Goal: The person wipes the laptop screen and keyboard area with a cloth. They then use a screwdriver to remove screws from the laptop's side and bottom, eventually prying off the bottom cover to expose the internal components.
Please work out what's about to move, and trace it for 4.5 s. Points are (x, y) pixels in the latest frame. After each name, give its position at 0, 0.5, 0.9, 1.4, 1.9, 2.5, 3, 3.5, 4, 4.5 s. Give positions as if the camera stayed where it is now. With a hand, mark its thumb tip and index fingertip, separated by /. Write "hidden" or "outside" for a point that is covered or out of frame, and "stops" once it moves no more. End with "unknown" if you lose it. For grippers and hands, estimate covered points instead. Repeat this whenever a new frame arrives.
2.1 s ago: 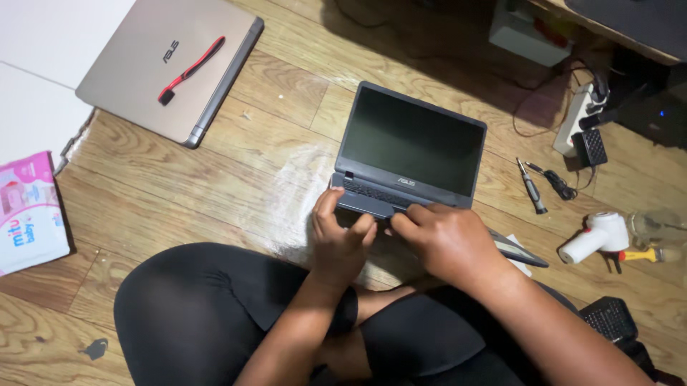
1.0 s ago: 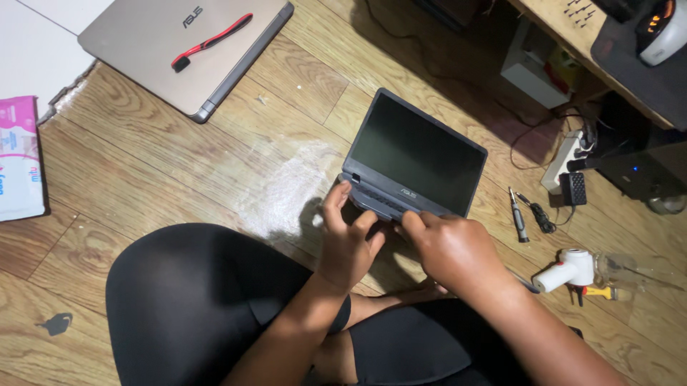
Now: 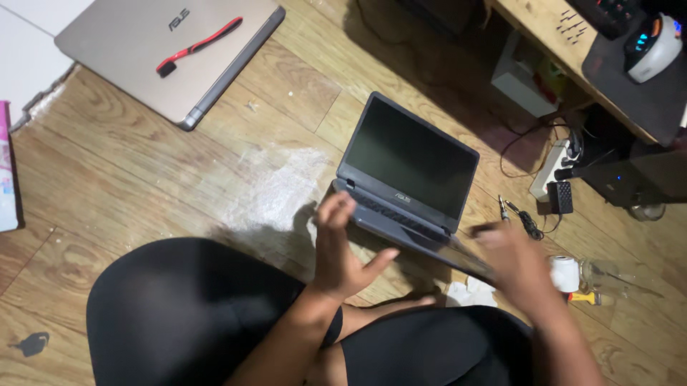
open dark gray ASUS laptop: (404, 193) (409, 195) (437, 214) (569, 384) outside (487, 348) (485, 238) (491, 205) (488, 178) (535, 179)
small black pry pick: hidden (493, 231) (562, 288) outside outside outside (675, 334) (646, 289) (645, 260) hidden
left hand: (376, 238)/(349, 200) (333, 186)/(346, 175) (344, 208)/(350, 187) (365, 352)/(388, 281) (388, 384)/(422, 321) (350, 316)/(368, 288) (351, 211)/(371, 193) (467, 308)/(438, 285) (482, 243)/(477, 235) (478, 236)/(490, 230)
right hand: (486, 234)/(479, 237) (502, 226)/(487, 238) (555, 258)/(537, 270) outside outside outside outside/(665, 337) (660, 295)/(636, 295) (662, 265)/(634, 263) (586, 285)/(607, 264)

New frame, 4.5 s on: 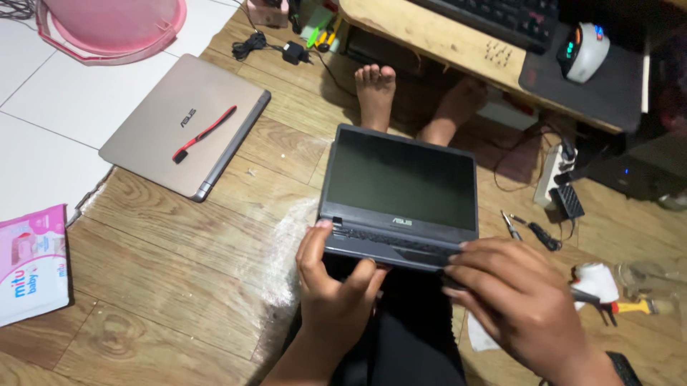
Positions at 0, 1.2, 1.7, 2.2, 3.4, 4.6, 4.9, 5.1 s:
open dark gray ASUS laptop: (401, 214) (352, 212) (350, 212) (351, 215) (375, 210) (378, 205) (379, 207) (389, 204)
small black pry pick: hidden hidden hidden hidden (447, 247) (497, 240) (495, 245) (493, 249)
left hand: (383, 265)/(368, 257) (351, 252)/(340, 247) (359, 249)/(332, 244) (356, 247)/(340, 244) (379, 253)/(348, 235) (379, 244)/(354, 224) (375, 237)/(350, 218) (377, 236)/(349, 219)
right hand: (455, 290)/(460, 270) (383, 262)/(391, 250) (384, 256)/(373, 245) (387, 260)/(390, 245) (477, 263)/(465, 242) (516, 259)/(513, 242) (545, 256)/(533, 239) (562, 260)/(557, 243)

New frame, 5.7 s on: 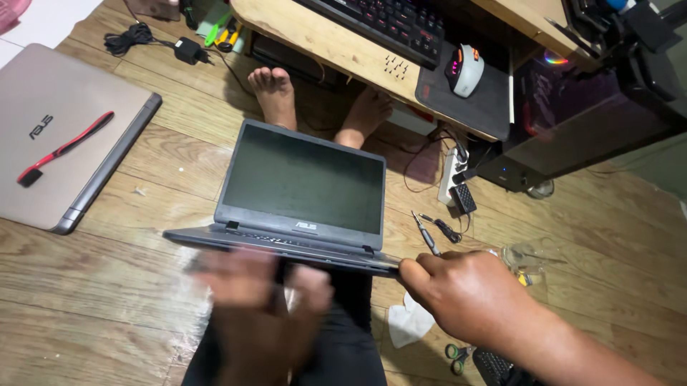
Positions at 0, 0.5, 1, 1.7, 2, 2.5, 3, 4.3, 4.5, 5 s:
small black pry pick: (394, 272) (414, 269) (435, 266) (431, 272) (433, 270) (436, 267) (440, 264) (406, 269) (413, 269) (423, 271)
left hand: (312, 283)/(310, 271) (376, 283)/(391, 260) (373, 277)/(391, 256) (370, 282)/(377, 267) (367, 282)/(373, 264) (372, 281)/(378, 263) (384, 272)/(372, 260) (387, 277)/(367, 264) (390, 277)/(367, 262) (392, 275)/(368, 262)
right hand: (421, 284)/(417, 273) (445, 283)/(437, 270) (460, 285)/(456, 271) (458, 283)/(453, 271) (425, 279)/(431, 270) (441, 284)/(446, 269) (459, 278)/(458, 266) (425, 283)/(426, 269) (426, 284)/(429, 270) (438, 286)/(438, 269)

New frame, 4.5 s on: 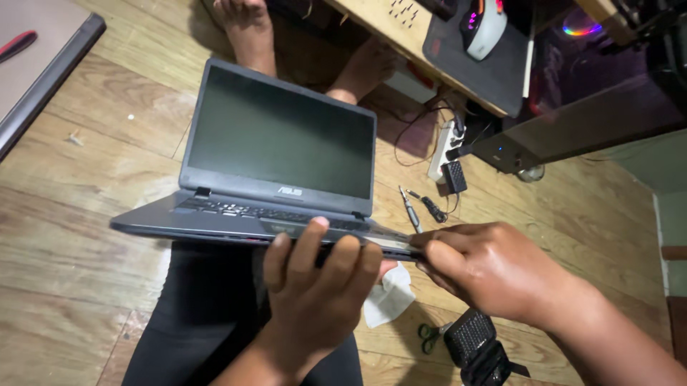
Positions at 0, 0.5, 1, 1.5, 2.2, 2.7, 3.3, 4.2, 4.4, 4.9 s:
open dark gray ASUS laptop: (289, 187) (289, 190) (304, 194) (305, 189) (287, 191) (200, 197) (182, 189) (136, 191) (142, 189) (249, 195)
small black pry pick: (418, 255) (427, 257) (451, 263) hidden hidden hidden hidden hidden hidden hidden
left hand: (395, 265)/(368, 245) (397, 263)/(370, 245) (401, 264)/(370, 253) (396, 262)/(364, 248) (240, 289)/(119, 278) (235, 257)/(150, 233) (224, 247)/(138, 230) (194, 233)/(129, 258) (197, 237)/(132, 258) (172, 226)/(162, 207)
right hand: (430, 273)/(436, 257) (442, 275)/(444, 257) (464, 281)/(472, 267) (453, 291)/(457, 284) (467, 258)/(468, 243) (246, 258)/(266, 242) (235, 250)/(261, 228) (168, 249)/(202, 238) (179, 254)/(206, 237) (478, 205)/(455, 201)

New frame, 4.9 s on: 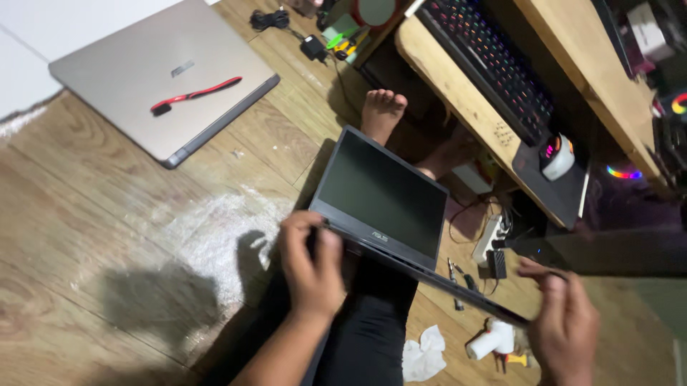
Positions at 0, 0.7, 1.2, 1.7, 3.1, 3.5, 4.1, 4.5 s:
open dark gray ASUS laptop: (381, 227) (401, 240) (382, 254) (376, 296) (337, 219) (330, 208) (321, 203) (354, 207)
small black pry pick: hidden (549, 343) (474, 347) (415, 350) (376, 292) (362, 290) (351, 284) hidden
left hand: (331, 235)/(318, 220) (315, 228)/(318, 210) (426, 292)/(399, 246) outside (434, 281)/(418, 283) (399, 240)/(388, 242) (363, 229)/(358, 232) (355, 217)/(348, 223)
right hand: (555, 277)/(532, 271) (562, 350)/(543, 343) (447, 310)/(438, 313) (419, 351)/(411, 358) (383, 291)/(376, 291) (369, 284)/(363, 289) (356, 284)/(350, 285) (390, 280)/(377, 277)

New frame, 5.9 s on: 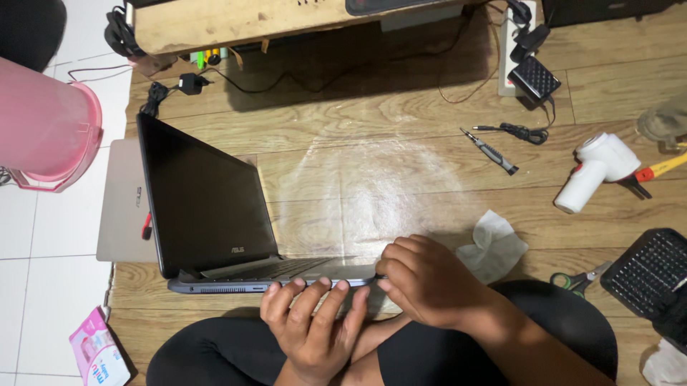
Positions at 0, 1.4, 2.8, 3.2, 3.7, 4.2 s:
open dark gray ASUS laptop: (234, 241) (225, 247) (188, 267) (181, 276) (188, 274) (202, 273)
left hand: (364, 291)/(344, 285) (358, 290)/(329, 284) (344, 296)/(327, 299) (334, 302)/(302, 293) (321, 293)/(306, 295) (322, 314)/(302, 299)
right hand: (381, 288)/(384, 273) (364, 289)/(378, 281) (353, 289)/(357, 276) (328, 297)/(332, 281) (319, 288)/(325, 274) (301, 291)/(306, 283)

